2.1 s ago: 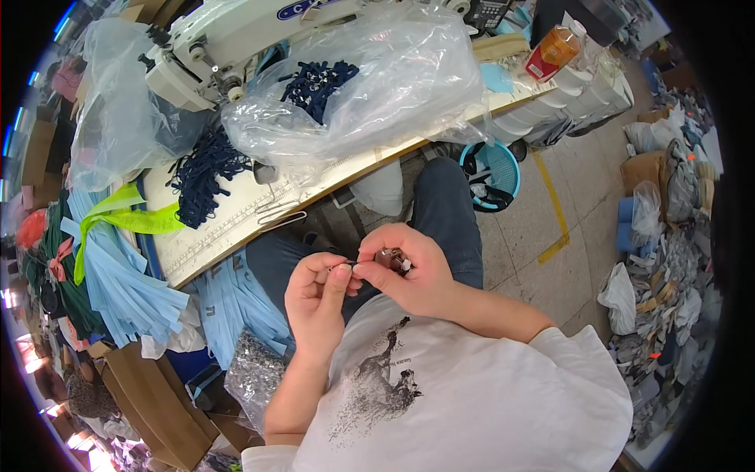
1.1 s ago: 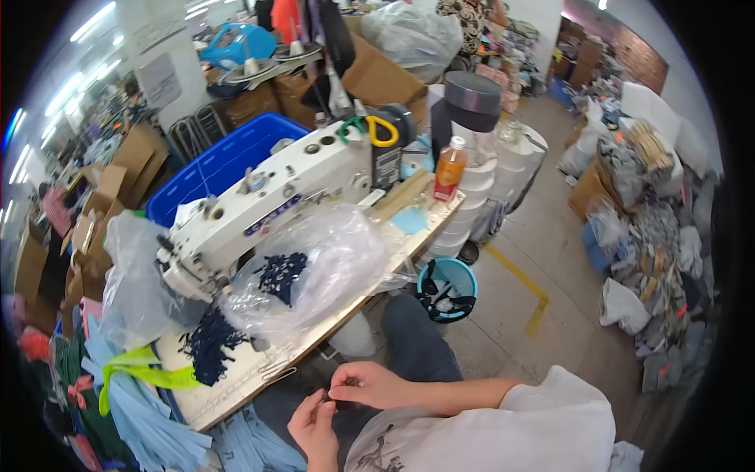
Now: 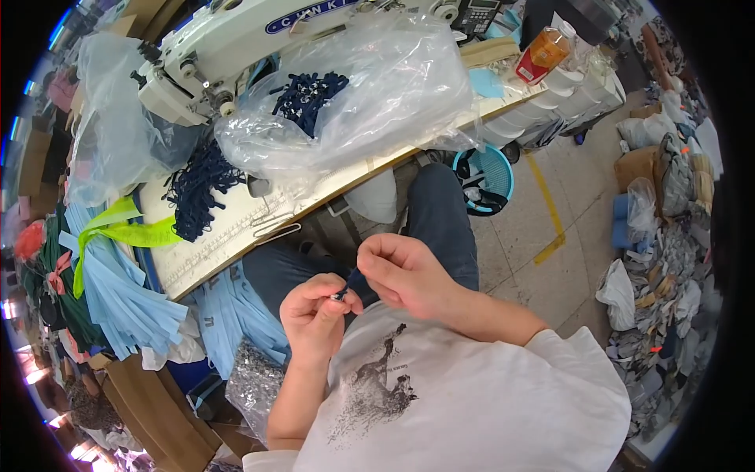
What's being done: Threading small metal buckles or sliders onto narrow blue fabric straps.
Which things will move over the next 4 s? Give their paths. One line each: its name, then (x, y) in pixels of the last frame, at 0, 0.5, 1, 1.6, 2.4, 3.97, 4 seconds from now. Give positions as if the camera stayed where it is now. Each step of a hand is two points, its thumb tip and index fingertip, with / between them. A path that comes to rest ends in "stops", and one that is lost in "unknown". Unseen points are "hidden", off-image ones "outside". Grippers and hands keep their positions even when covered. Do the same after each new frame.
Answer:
handful of small metal sliders: hidden hidden hidden (393, 259) (436, 241) (418, 281) (413, 286)
narrow navy fabric strap: (348, 284) (364, 271) (353, 267) hidden hidden hidden hidden
small metal slider: (337, 296) (354, 281) (342, 284) hidden hidden hidden hidden
left hand: (340, 305)/(338, 289) (357, 288)/(351, 271) (348, 295)/(340, 266) (213, 243)/(202, 236) (163, 204)/(171, 203) (307, 304)/(308, 289) (319, 310)/(321, 298)
right hand: (366, 255)/(366, 270) (381, 251)/(380, 258) (372, 232)/(370, 246) (374, 239)/(366, 238) (428, 210)/(414, 217) (421, 255)/(406, 262) (414, 262)/(401, 272)

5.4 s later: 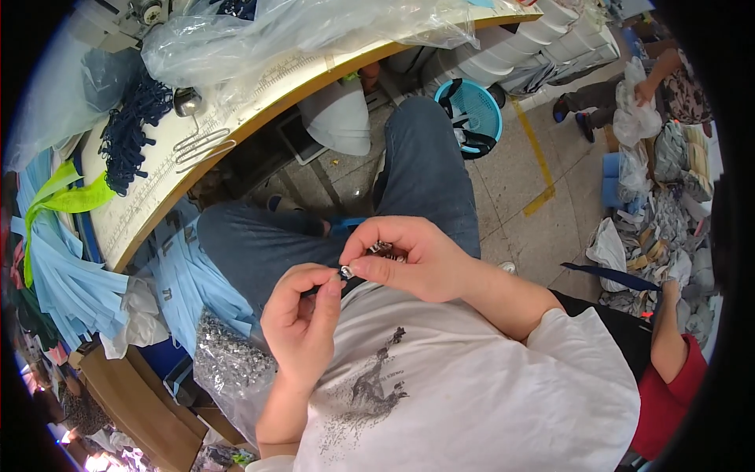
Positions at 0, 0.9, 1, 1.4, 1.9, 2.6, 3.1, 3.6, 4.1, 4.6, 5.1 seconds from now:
handful of small metal sliders: (385, 249) (387, 250) (386, 249) (381, 236) (382, 240) (390, 248) (398, 257) (393, 266) (385, 254) hidden hidden
narrow navy fabric strap: (330, 277) (339, 263) (342, 271) (343, 268) (343, 262) (346, 265) (346, 264) (343, 274) (345, 263) (351, 254) (344, 263)
small metal slider: (346, 271) (346, 266) (347, 270) (339, 276) (334, 273) hidden hidden (343, 277) (340, 275) (343, 273) (338, 286)
left hand: (335, 287)/(331, 275) (339, 281)/(333, 270) (344, 282)/(337, 269) (344, 280)/(335, 274) (349, 279)/(336, 263) (344, 280)/(337, 270) (349, 285)/(341, 267) (347, 287)/(333, 271) (347, 284)/(336, 269) (345, 283)/(338, 265) (338, 299)/(333, 279)
right hand: (360, 271)/(349, 264) (358, 271)/(350, 258) (358, 272)/(351, 263) (359, 247)/(356, 254) (362, 247)/(356, 252) (359, 265)/(356, 258) (357, 269)/(349, 255) (356, 273)/(345, 263) (355, 270)/(352, 263) (371, 226)/(367, 235) (360, 230)/(354, 240)

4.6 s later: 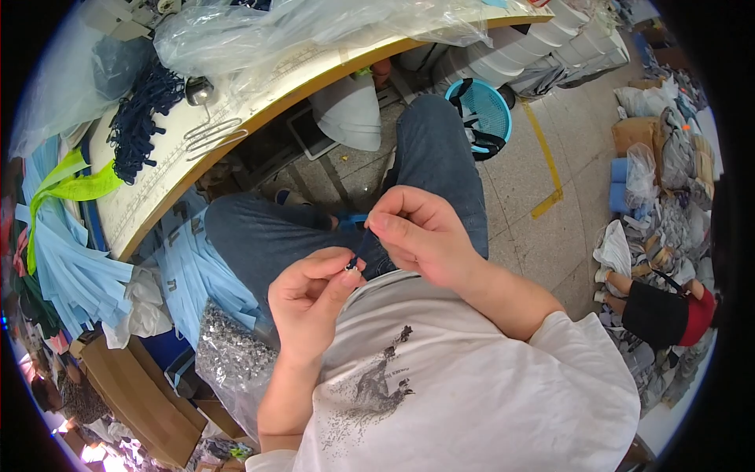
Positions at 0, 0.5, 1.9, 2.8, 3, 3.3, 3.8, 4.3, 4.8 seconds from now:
handful of small metal sliders: hidden hidden (379, 251) (389, 222) (388, 225) (386, 232) (387, 233) (362, 235) (358, 229)
narrow navy fabric strap: hidden hidden hidden (334, 256) (339, 254) (339, 258) (342, 260) (320, 248) (320, 233)
small metal slider: hidden hidden hidden (358, 238) (357, 245) (358, 254) (350, 255) (325, 246) (322, 244)
left hand: (352, 277)/(347, 258) (345, 291)/(342, 271) (122, 154)/(121, 154) (326, 264)/(324, 240) (331, 263)/(330, 246) (332, 266)/(330, 255) (336, 269)/(332, 262) (317, 255)/(313, 251) (319, 244)/(309, 234)
right hand: (381, 219)/(376, 228) (370, 222)/(363, 233) (360, 222)/(358, 252) (373, 233)/(350, 228) (373, 237)/(353, 235) (369, 246)/(354, 243) (365, 252)/(356, 247) (336, 248)/(333, 244) (332, 239)/(330, 233)

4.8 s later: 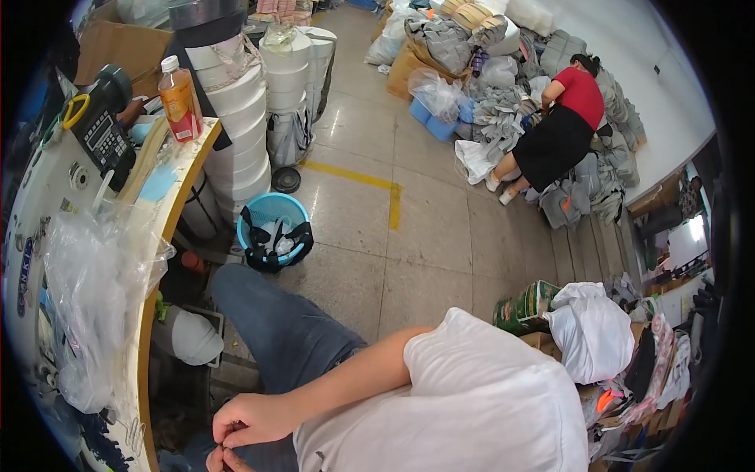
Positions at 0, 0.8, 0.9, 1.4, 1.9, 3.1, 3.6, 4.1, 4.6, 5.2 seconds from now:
handful of small metal sliders: (238, 426) (236, 425) (236, 425) (234, 424) (237, 429) (237, 421) (234, 422) (232, 423) (87, 377) (272, 413)
narrow navy fabric strap: (223, 446) (225, 443) (225, 442) (228, 450) hidden (230, 446) (236, 435) (230, 458) hidden hidden
small metal slider: (229, 451) (228, 449) (228, 449) (233, 450) hidden (232, 448) (241, 448) outside hidden hidden
left hand: (227, 452)/(221, 449) (231, 448)/(222, 447) (233, 451)/(222, 448) (235, 450)/(223, 445) (240, 452)/(229, 451) (236, 448)/(222, 445) (250, 450)/(235, 446) outside/(229, 471) (231, 463)/(213, 447) (135, 468)/(122, 460)
right hand: (230, 445)/(228, 441) (220, 428)/(223, 428) (220, 429)/(223, 429) (231, 445)/(224, 443) (237, 450)/(228, 447) (239, 446)/(236, 440) (229, 416)/(231, 419) (222, 434)/(229, 437) (82, 407)/(82, 393) (247, 407)/(255, 419)

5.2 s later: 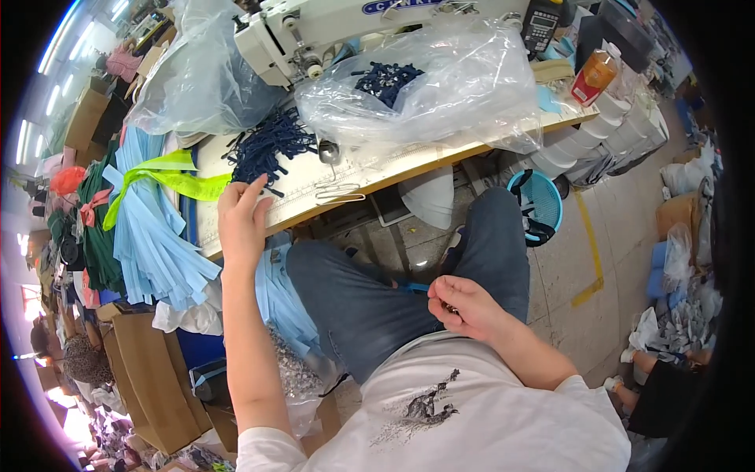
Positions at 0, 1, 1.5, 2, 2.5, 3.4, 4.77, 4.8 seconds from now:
handful of small metal sliders: (449, 307) (451, 293) (455, 293) (462, 304) (462, 307) (457, 286) (458, 294) (459, 293)
narrow navy fabric strap: hidden (416, 299) (419, 302) (422, 313) (419, 309) (413, 306) (419, 296) (418, 296)
small metal slider: hidden (428, 300) (436, 301) (431, 308) (426, 310) (409, 310) (411, 300) (410, 298)
left hand: (265, 200)/(263, 182) (410, 309)/(406, 297) (410, 310)/(412, 304) (414, 320)/(416, 315) (412, 315)/(412, 307) (415, 313)/(410, 306) (412, 304)/(408, 295) (411, 304)/(407, 293)
right hand: (441, 283)/(430, 295) (441, 296)/(428, 294) (442, 306)/(432, 298) (431, 324)/(428, 303) (427, 320)/(423, 302) (434, 292)/(427, 293) (429, 301)/(426, 294) (430, 300)/(428, 293)

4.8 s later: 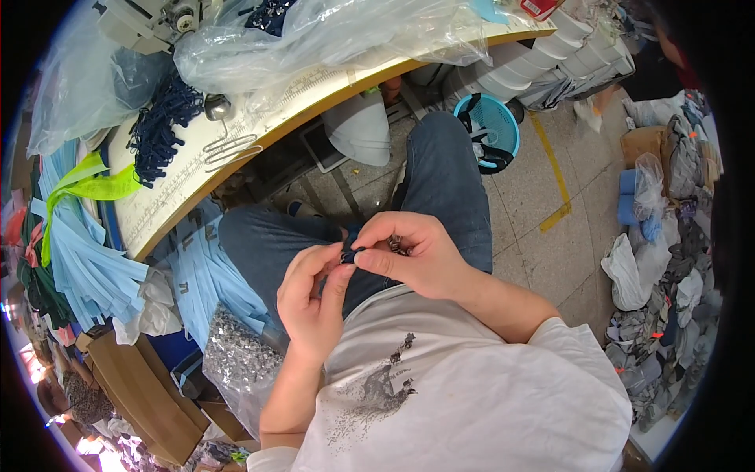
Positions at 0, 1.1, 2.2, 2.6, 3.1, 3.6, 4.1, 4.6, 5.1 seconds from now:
handful of small metal sliders: (399, 244) (397, 231) outside hidden hidden hidden (411, 266) (412, 268) hidden
narrow navy fabric strap: hidden hidden hidden hidden hidden hidden (303, 248) (351, 251) (351, 249)
left hand: (345, 265)/(337, 253) (351, 273)/(340, 247) (266, 247)/(257, 221) (149, 188)/(136, 188) (138, 194)/(130, 185) (86, 203)/(83, 195) (290, 254)/(298, 237) (339, 259)/(341, 250) (344, 256)/(342, 253)
right hand: (363, 259)/(359, 250) (374, 238)/(369, 238) outside (370, 216)/(361, 212) (355, 234)/(342, 236) (364, 238)/(350, 240) (380, 236)/(358, 238) stops

